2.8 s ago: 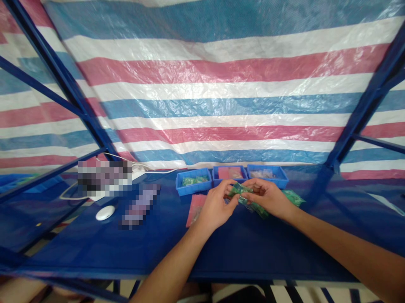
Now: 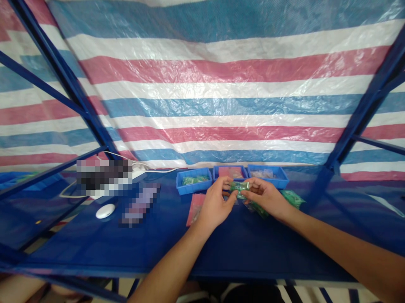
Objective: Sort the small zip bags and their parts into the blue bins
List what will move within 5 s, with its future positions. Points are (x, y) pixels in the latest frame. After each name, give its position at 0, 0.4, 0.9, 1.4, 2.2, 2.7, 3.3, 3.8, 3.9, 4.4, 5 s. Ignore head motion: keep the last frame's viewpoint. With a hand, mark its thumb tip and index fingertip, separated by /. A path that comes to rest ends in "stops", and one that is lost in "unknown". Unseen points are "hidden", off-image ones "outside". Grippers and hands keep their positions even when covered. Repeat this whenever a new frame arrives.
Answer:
small green zip bag: (239, 188) (244, 187) (236, 187) (245, 184) (237, 184) (241, 186) (207, 174) (204, 180) (205, 180) hidden hidden
small clear zip bag: hidden hidden hidden (234, 201) (234, 201) (234, 201) (234, 201) (234, 201) (234, 201) (235, 204) (242, 195)
left hand: (236, 192)/(235, 183) (244, 198)/(244, 187) (238, 190)/(240, 188) (238, 190)/(237, 182) (238, 190)/(238, 185) (242, 193)/(238, 184) (209, 176)/(210, 169) (209, 181)/(205, 180) (210, 182)/(205, 180) (221, 182)/(223, 178) (238, 195)/(241, 196)
right hand: (243, 194)/(244, 188) (244, 192)/(245, 187) (245, 191)/(244, 183) (245, 190)/(246, 185) (246, 191)/(246, 184) (245, 194)/(245, 182) (245, 191)/(243, 184) (244, 194)/(241, 187) (243, 201)/(238, 190) (243, 210)/(234, 209) (245, 194)/(242, 190)

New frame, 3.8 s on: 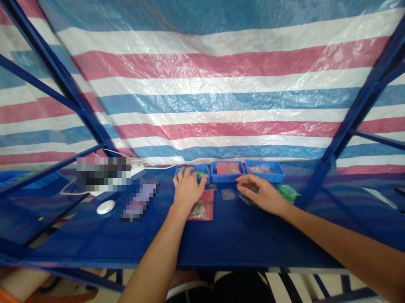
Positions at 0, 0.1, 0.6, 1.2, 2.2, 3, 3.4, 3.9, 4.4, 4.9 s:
small clear zip bag: (228, 194) (228, 194) (230, 198) (236, 189) (236, 186) stops
left hand: (206, 177)/(202, 176) (207, 178)/(202, 176) (217, 178)/(219, 174) (233, 190)/(236, 191) (236, 191)/(240, 183) (236, 188)/(239, 187) (237, 190)/(238, 179) (241, 192)/(242, 182) (237, 189)/(240, 183) (241, 192)/(243, 187)
right hand: (240, 188)/(237, 182) (238, 196)/(233, 185) (239, 204)/(230, 203) (240, 189)/(238, 185) (238, 192)/(237, 183) (241, 185)/(237, 182) (240, 187)/(241, 186) (241, 190)/(237, 184) (241, 189)/(240, 181) (241, 187)/(240, 181)

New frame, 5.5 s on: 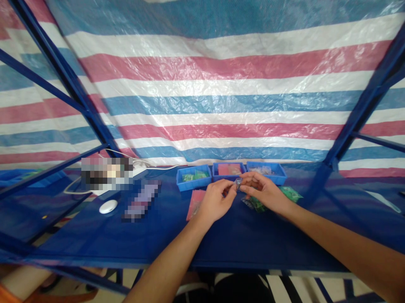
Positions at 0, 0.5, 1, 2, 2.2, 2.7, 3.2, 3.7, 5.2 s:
small clear zip bag: (239, 183) (240, 182) (240, 186) (242, 188) (240, 184) (239, 184) (256, 169) (271, 170) hidden
left hand: (237, 188)/(239, 191) (237, 188)/(239, 183) (238, 189)/(240, 188) (246, 197)/(245, 187) (238, 188)/(242, 186) (240, 185)/(239, 190) (238, 186)/(239, 180) (252, 214)/(259, 203) (230, 195)/(230, 191)
right hand: (243, 189)/(241, 179) (245, 184)/(247, 184) (247, 181)/(243, 184) (247, 182)/(243, 180) (249, 179)/(243, 177) (244, 187)/(243, 189) (258, 170)/(259, 173) (274, 167)/(278, 169) (254, 177)/(250, 173)

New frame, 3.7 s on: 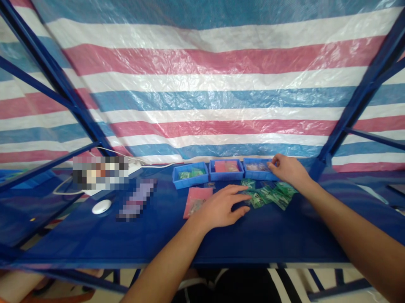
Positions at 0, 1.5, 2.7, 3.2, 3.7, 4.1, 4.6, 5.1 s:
left hand: (249, 210)/(255, 199) (226, 192)/(226, 188) (236, 186)/(236, 170) (238, 191)/(241, 175) (236, 194)/(238, 179) (235, 193)/(236, 178) (237, 193)/(238, 178) (234, 190)/(236, 177)
right hand: (269, 163)/(274, 165) (250, 174)/(246, 169) (240, 186)/(237, 180) (242, 190)/(236, 182) (238, 194)/(234, 184) (238, 193)/(237, 182) (239, 193)/(238, 181) (239, 188)/(241, 183)

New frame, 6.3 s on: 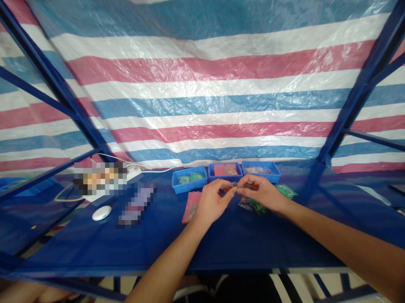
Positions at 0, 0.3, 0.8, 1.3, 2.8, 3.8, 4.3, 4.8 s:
left hand: (235, 189)/(234, 188) (237, 191)/(236, 191) (238, 191)/(236, 189) (235, 189)/(236, 190) (238, 192)/(241, 186) (235, 189)/(240, 185) (237, 190)/(243, 186) (238, 192)/(243, 188)

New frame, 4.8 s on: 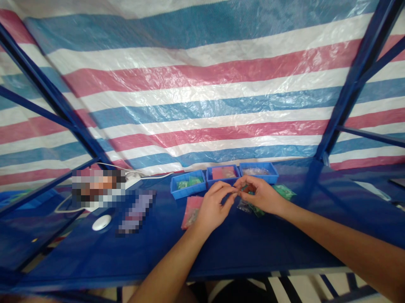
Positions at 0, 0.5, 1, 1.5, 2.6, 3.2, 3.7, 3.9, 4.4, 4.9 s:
left hand: (235, 196)/(240, 192) (237, 195)/(241, 191) (235, 195)/(235, 182) (235, 194)/(236, 186) (235, 195)/(229, 190) (236, 196)/(236, 191) (240, 198)/(238, 194) (239, 198)/(235, 194) (237, 198)/(238, 198) (237, 198)/(238, 197)
right hand: (240, 195)/(236, 189) (240, 192)/(237, 189) (240, 193)/(239, 187) (239, 195)/(238, 190) (240, 188)/(240, 182) (239, 192)/(238, 187) (238, 193)/(237, 189) (238, 193)/(237, 189) (238, 193)/(236, 189) (240, 186)/(238, 187)

